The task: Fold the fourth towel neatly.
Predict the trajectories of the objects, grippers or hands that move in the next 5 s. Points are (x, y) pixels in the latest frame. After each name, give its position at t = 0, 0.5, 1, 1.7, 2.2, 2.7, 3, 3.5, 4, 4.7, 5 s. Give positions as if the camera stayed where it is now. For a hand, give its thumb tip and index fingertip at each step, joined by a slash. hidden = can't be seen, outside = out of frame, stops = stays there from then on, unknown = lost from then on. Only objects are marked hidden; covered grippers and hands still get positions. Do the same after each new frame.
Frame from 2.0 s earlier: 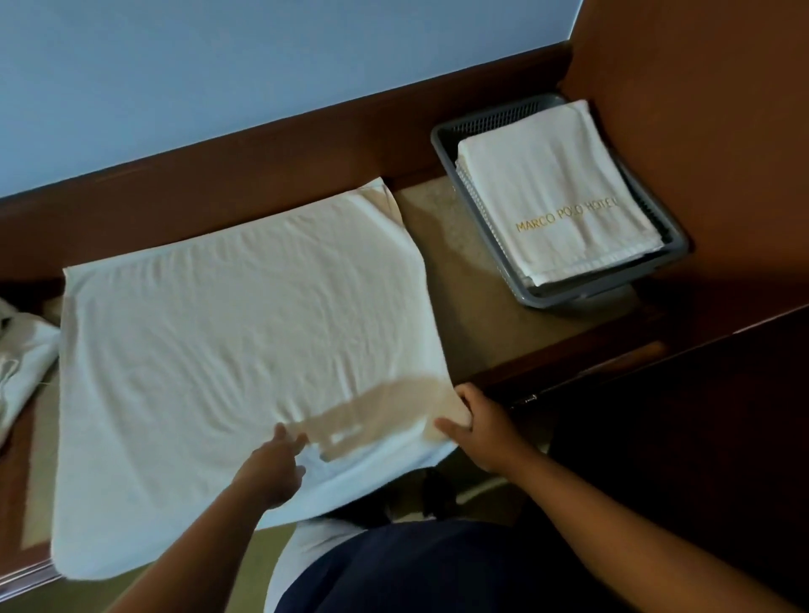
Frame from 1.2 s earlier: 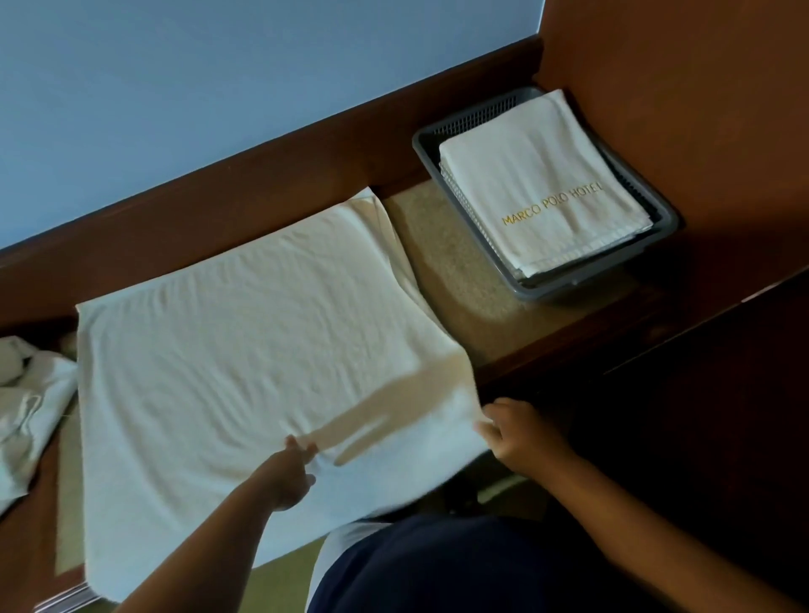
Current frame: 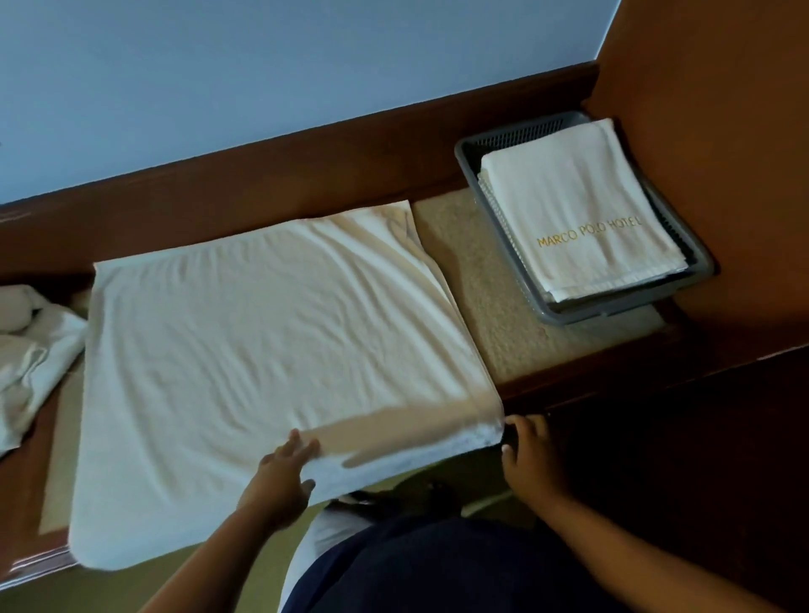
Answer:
white towel with gold hotel lettering: (278, 367) (270, 349) (273, 326) (272, 327) (277, 327) (276, 344) (275, 357) (284, 362) (273, 365) (186, 361) (158, 387)
left hand: (312, 481)/(316, 437) (297, 394)/(294, 365) (284, 331)/(278, 312) (285, 332)/(275, 306) (283, 336)/(275, 304) (302, 417)/(290, 382) (307, 485)/(294, 440) (303, 502)/(290, 453) (164, 500)/(136, 478) (117, 519)/(90, 494) (116, 506)/(73, 495)
right hand: (504, 452)/(507, 428) (422, 302)/(427, 284) (387, 218)/(401, 215) (393, 211)/(406, 205) (405, 217)/(420, 220) (449, 325)/(475, 335) (475, 393)/(501, 404) (505, 442)/(503, 446) (355, 448)/(352, 435) (177, 413)/(150, 381) (95, 404)/(68, 391)

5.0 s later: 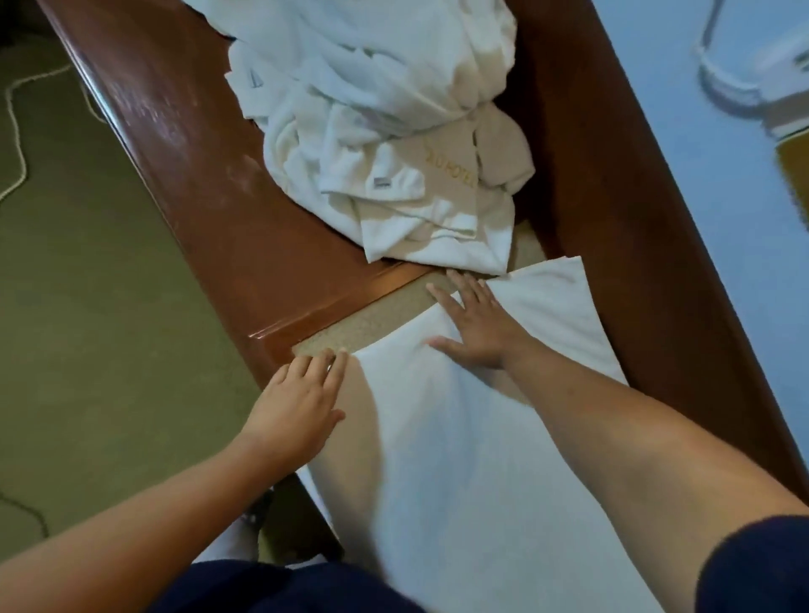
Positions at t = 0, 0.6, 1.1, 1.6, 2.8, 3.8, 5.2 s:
white towel with gold hotel lettering: (487, 449) (520, 512) (536, 603) (558, 609) (554, 611) (555, 562) (558, 595)
left hand: (337, 424)/(333, 356) (300, 467)/(296, 468) outside (322, 559)/(319, 516) (302, 612)/(300, 554) (567, 412)/(558, 385) (395, 587)/(437, 529)
right hand: (432, 336)/(434, 285) (586, 341)/(574, 336) (622, 534)/(629, 500) outside outside (615, 484)/(628, 487) outside

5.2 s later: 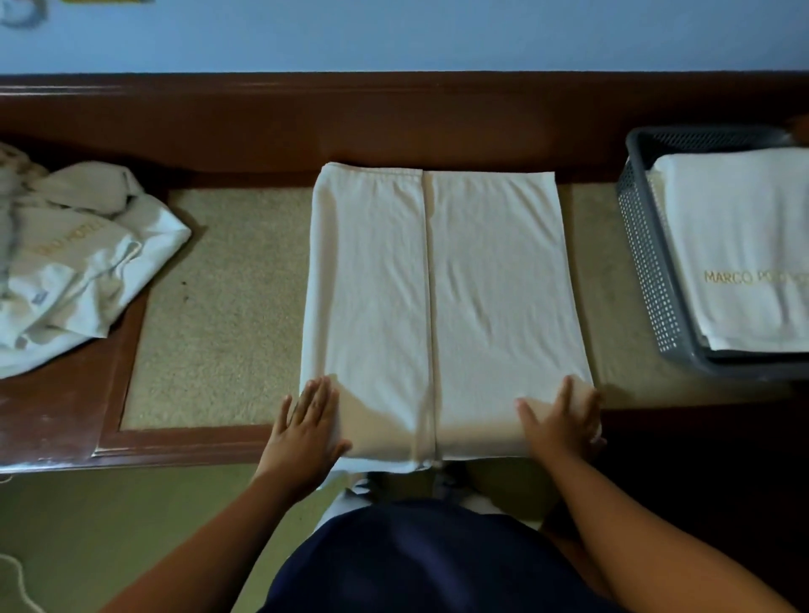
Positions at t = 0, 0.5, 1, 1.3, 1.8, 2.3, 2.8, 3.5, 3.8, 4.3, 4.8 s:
white towel with gold hotel lettering: (436, 316) (445, 321) (444, 343) (425, 352) (376, 370) (383, 350) (383, 329) (366, 332) (362, 322) (361, 323) (369, 318)
left hand: (343, 440)/(325, 386) (392, 473)/(431, 443) (327, 508)/(351, 486) (284, 558)/(299, 547) (232, 566)/(245, 546) (332, 447)/(318, 412) (349, 392)/(329, 391) (328, 428)/(318, 434) (302, 447)/(301, 455) (306, 457)/(300, 460) (331, 306)/(327, 314)
right hand: (519, 402)/(566, 379) (551, 411)/(584, 389) (566, 473)/(583, 465) (507, 460)/(521, 450) (317, 568)/(289, 563) (426, 441)/(412, 433) (405, 327)/(409, 320) (312, 249)/(326, 214) (388, 353)/(401, 314) (406, 461)/(434, 401) (422, 345)/(431, 318)

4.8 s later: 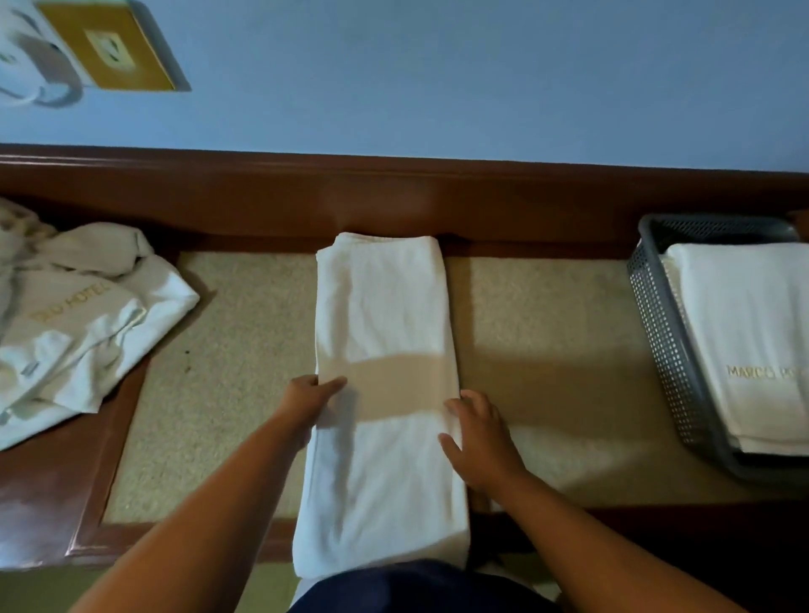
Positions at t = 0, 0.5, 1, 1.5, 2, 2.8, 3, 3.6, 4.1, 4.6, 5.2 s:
white towel with gold hotel lettering: (386, 404) (387, 352) (389, 359) (386, 375) (371, 319) (374, 409) (372, 413) (373, 423) (372, 419) (372, 401) (371, 398)
left hand: (344, 386)/(338, 393) (364, 248)/(362, 252) (352, 243)/(337, 246) (339, 249)/(333, 248) (299, 135)/(276, 124) (299, 480)/(311, 473) (316, 470)/(301, 480) (303, 513)/(291, 501) (304, 497)/(273, 460) (360, 347)/(335, 309) (344, 331)/(317, 300)
right hand: (439, 434)/(448, 402) (420, 255)/(412, 225) (447, 246)/(454, 237) (438, 241)/(442, 238) (469, 136)/(467, 125) (421, 471)/(449, 448) (430, 470)/(437, 459) (445, 495)/(444, 485) (445, 483)/(462, 436) (390, 341)/(415, 303) (412, 326)/(439, 299)

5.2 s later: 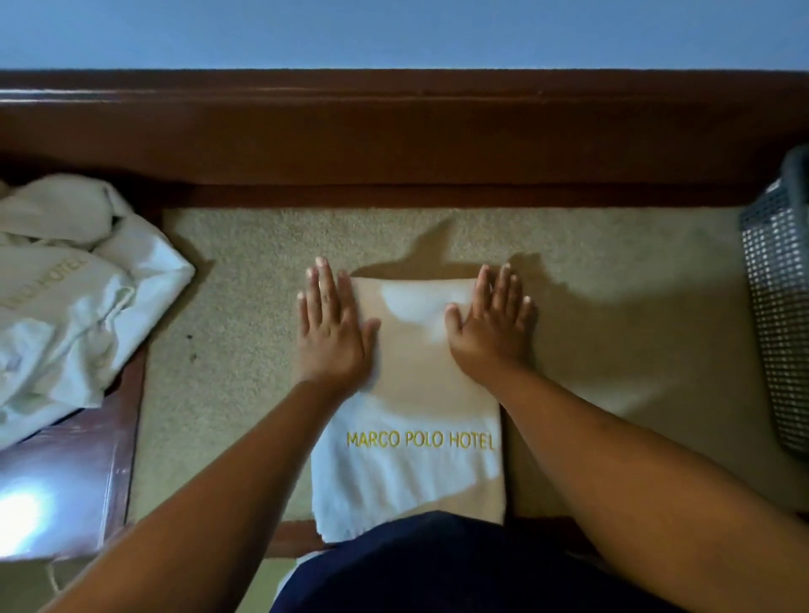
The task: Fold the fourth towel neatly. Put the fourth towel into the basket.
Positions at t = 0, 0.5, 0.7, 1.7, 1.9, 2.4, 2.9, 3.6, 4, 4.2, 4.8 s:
white towel with gold hotel lettering: (408, 402) (407, 410) (405, 418) (408, 443) (407, 442) (405, 437) (429, 432) (446, 450) outside outside outside
left hand: (371, 317)/(336, 276) (362, 503)/(323, 444) (384, 528)/(376, 463) (331, 550)/(311, 581) (313, 542)/(293, 545) (362, 475)/(293, 436) (405, 455)/(409, 437) (405, 478)/(418, 480) outside outside outside
right hand: (455, 307)/(489, 269) (475, 484)/(497, 431) (436, 503)/(455, 438) (489, 532)/(502, 536) (482, 533)/(503, 512) (439, 492)/(494, 443) (474, 482)/(492, 455) (510, 471)/(509, 447) outside outside outside

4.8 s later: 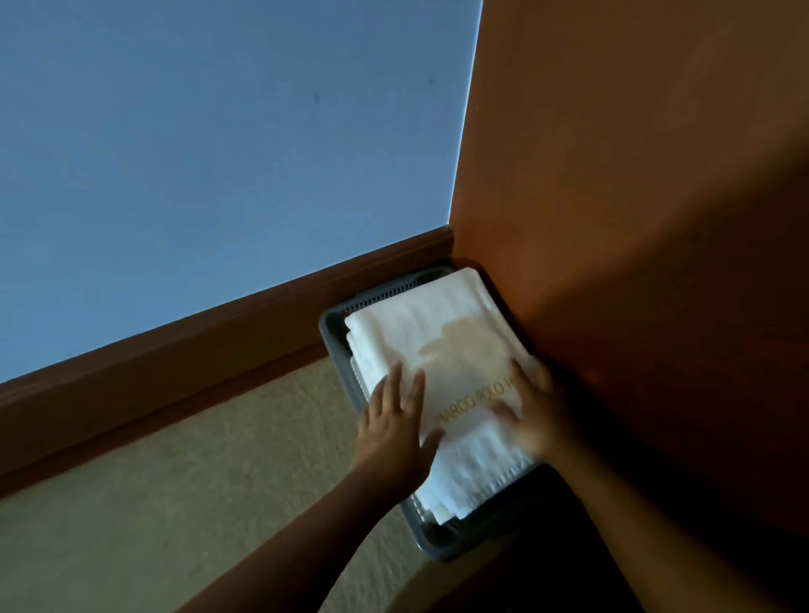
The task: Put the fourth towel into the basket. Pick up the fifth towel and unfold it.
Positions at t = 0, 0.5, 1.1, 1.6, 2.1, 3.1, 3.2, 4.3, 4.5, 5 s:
white towel with gold hotel lettering: (442, 386) (444, 387) (416, 386) (416, 386) hidden hidden hidden hidden hidden hidden
left hand: (449, 427)/(419, 363) (452, 497)/(417, 403) outside/(183, 607) outside outside outside outside unknown
right hand: (484, 399)/(511, 360) (488, 412)/(530, 378) (272, 611)/(289, 555) outside outside outside outside unknown

